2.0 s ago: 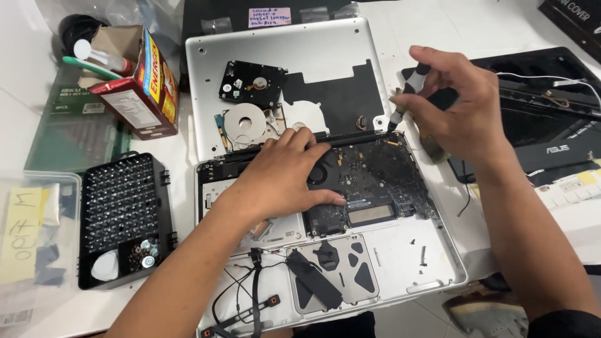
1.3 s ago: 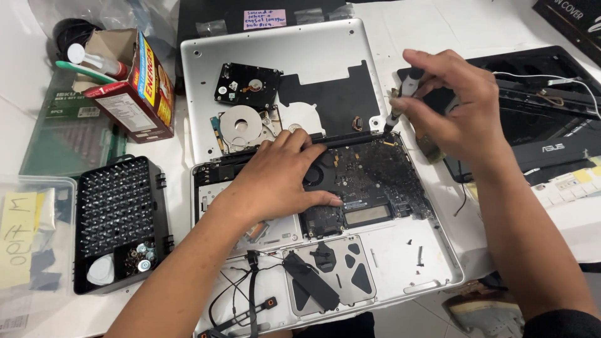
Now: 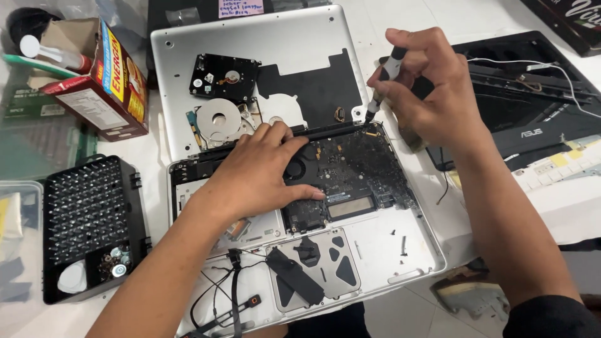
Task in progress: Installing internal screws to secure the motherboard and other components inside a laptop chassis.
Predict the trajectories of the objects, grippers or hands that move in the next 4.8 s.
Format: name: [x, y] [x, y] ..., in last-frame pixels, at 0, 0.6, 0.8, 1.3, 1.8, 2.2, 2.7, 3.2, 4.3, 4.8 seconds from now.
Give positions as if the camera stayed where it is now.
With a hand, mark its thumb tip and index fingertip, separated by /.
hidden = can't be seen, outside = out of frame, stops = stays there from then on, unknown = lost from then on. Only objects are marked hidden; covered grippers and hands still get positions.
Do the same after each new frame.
black and white precision screwdriver: [383, 84] [377, 87] [377, 86] [379, 86] [406, 84] [454, 110] [412, 100] [412, 127] [390, 182] [410, 134]
left hand: [323, 197]/[306, 136] [322, 198]/[306, 140] [323, 198]/[305, 141] [323, 198]/[306, 139] [323, 192]/[306, 133] [321, 192]/[303, 132] [321, 190]/[303, 135] [324, 192]/[305, 137] [323, 195]/[309, 133] [335, 225]/[337, 211]
right hand: [376, 84]/[390, 40] [366, 84]/[382, 44] [364, 84]/[382, 44] [366, 82]/[384, 41] [427, 53]/[437, 86] [460, 81]/[468, 103] [474, 95]/[479, 111] [404, 132]/[402, 123] [384, 190]/[387, 169] [421, 117]/[437, 93]

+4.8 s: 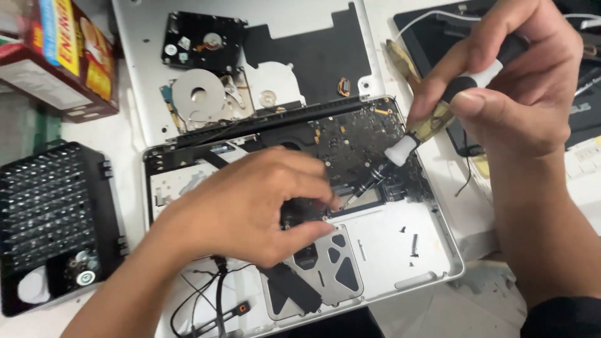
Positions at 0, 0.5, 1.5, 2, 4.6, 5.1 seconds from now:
black and white precision screwdriver: [434, 122] [424, 115] [420, 116] [408, 96] hidden hidden
left hand: [333, 233]/[337, 212] [342, 204]/[337, 205] [340, 194]/[308, 200] [328, 159]/[293, 172] [316, 146]/[291, 156] [315, 149]/[290, 159]
right hand: [453, 99]/[477, 65] [444, 90]/[472, 57] [434, 99]/[475, 65] [402, 101]/[462, 52] unknown

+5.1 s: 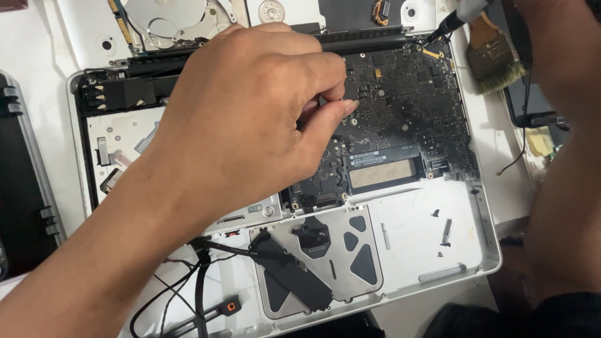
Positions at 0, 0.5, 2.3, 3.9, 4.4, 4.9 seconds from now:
left hand: [346, 103]/[310, 116] [345, 108]/[313, 122] [338, 115]/[319, 120] [340, 122]/[326, 119] [349, 124]/[332, 128] [333, 114]/[320, 119]

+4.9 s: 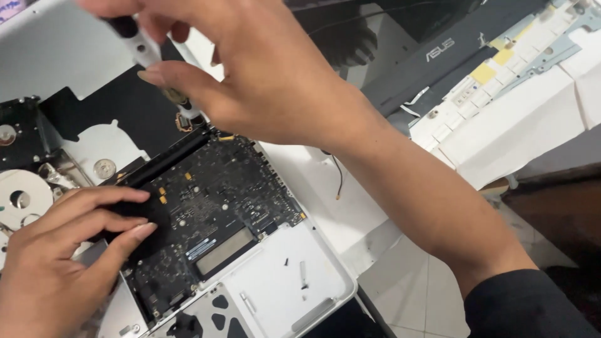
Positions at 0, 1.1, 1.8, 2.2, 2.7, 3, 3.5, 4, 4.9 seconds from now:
black and white precision screwdriver: [161, 75] [154, 84] [153, 85] [146, 88] [149, 86] [144, 83] [171, 74] [163, 77] [148, 86]
left hand: [149, 223]/[143, 230] [148, 230]/[144, 238] [150, 233]/[151, 230] [151, 234]/[151, 230] [153, 234]/[149, 239] [153, 234]/[152, 236] [154, 234]/[150, 241] [154, 235]/[150, 240] [137, 227]/[153, 229]
right hand: [147, 71]/[102, 8] [120, 81]/[139, 57] [146, 81]/[118, 13] [148, 81]/[103, 16] [141, 81]/[109, 10] [137, 77]/[108, 5] [166, 40]/outside [159, 55]/outside [149, 77]/[106, 2]

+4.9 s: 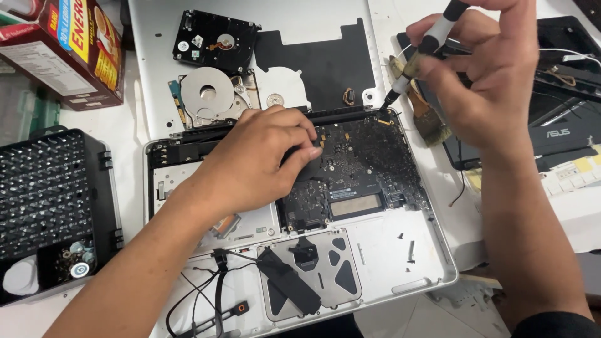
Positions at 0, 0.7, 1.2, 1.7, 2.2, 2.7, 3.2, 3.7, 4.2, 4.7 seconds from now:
left hand: [317, 153]/[312, 163] [303, 114]/[318, 143] [306, 118]/[320, 148] [305, 120]/[320, 151] [308, 119]/[322, 151] [312, 121]/[323, 153] stops
right hand: [414, 53]/[466, 0] [424, 34]/[484, 12] [410, 45]/[479, 8] [430, 36]/[468, 6] [427, 37]/[488, 3] [424, 41]/[482, 5] [423, 37]/[480, 8] [420, 48]/[461, 5] [433, 44]/[469, 10] [407, 52]/[476, 9]

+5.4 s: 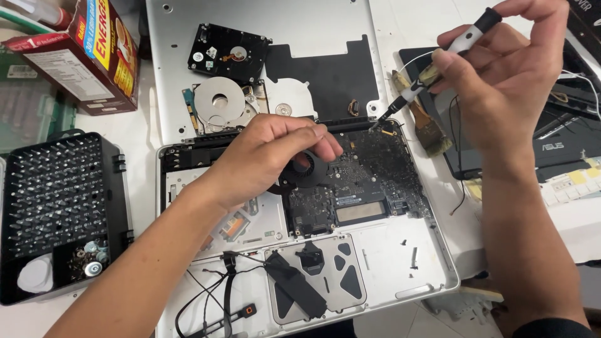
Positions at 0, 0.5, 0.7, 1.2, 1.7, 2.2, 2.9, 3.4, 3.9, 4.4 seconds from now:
black and white precision screwdriver: [432, 71] [409, 97] [406, 94] [404, 93] [407, 91] [399, 95] [410, 89] [440, 86] [449, 87] [448, 91]
tiny metal screw: hidden [337, 174] [342, 163] [341, 156] [342, 155] hidden hidden [345, 152] [343, 140] [340, 144]
left hand: [323, 132]/[333, 162] [333, 147]/[349, 163] [338, 152]/[353, 169] [337, 153]/[351, 172] [337, 149]/[345, 167] [338, 163]/[333, 174] [340, 176]/[335, 191] [339, 159]/[336, 163] [343, 148]/[344, 148] [344, 152]/[342, 153]
right hand: [435, 51]/[500, 22] [422, 68]/[465, 39] [422, 64]/[463, 40] [421, 64]/[462, 40] [422, 62]/[469, 39] [408, 73]/[462, 52] [420, 64]/[482, 43] [464, 61]/[525, 34] [485, 70]/[547, 40] [484, 75]/[537, 50]

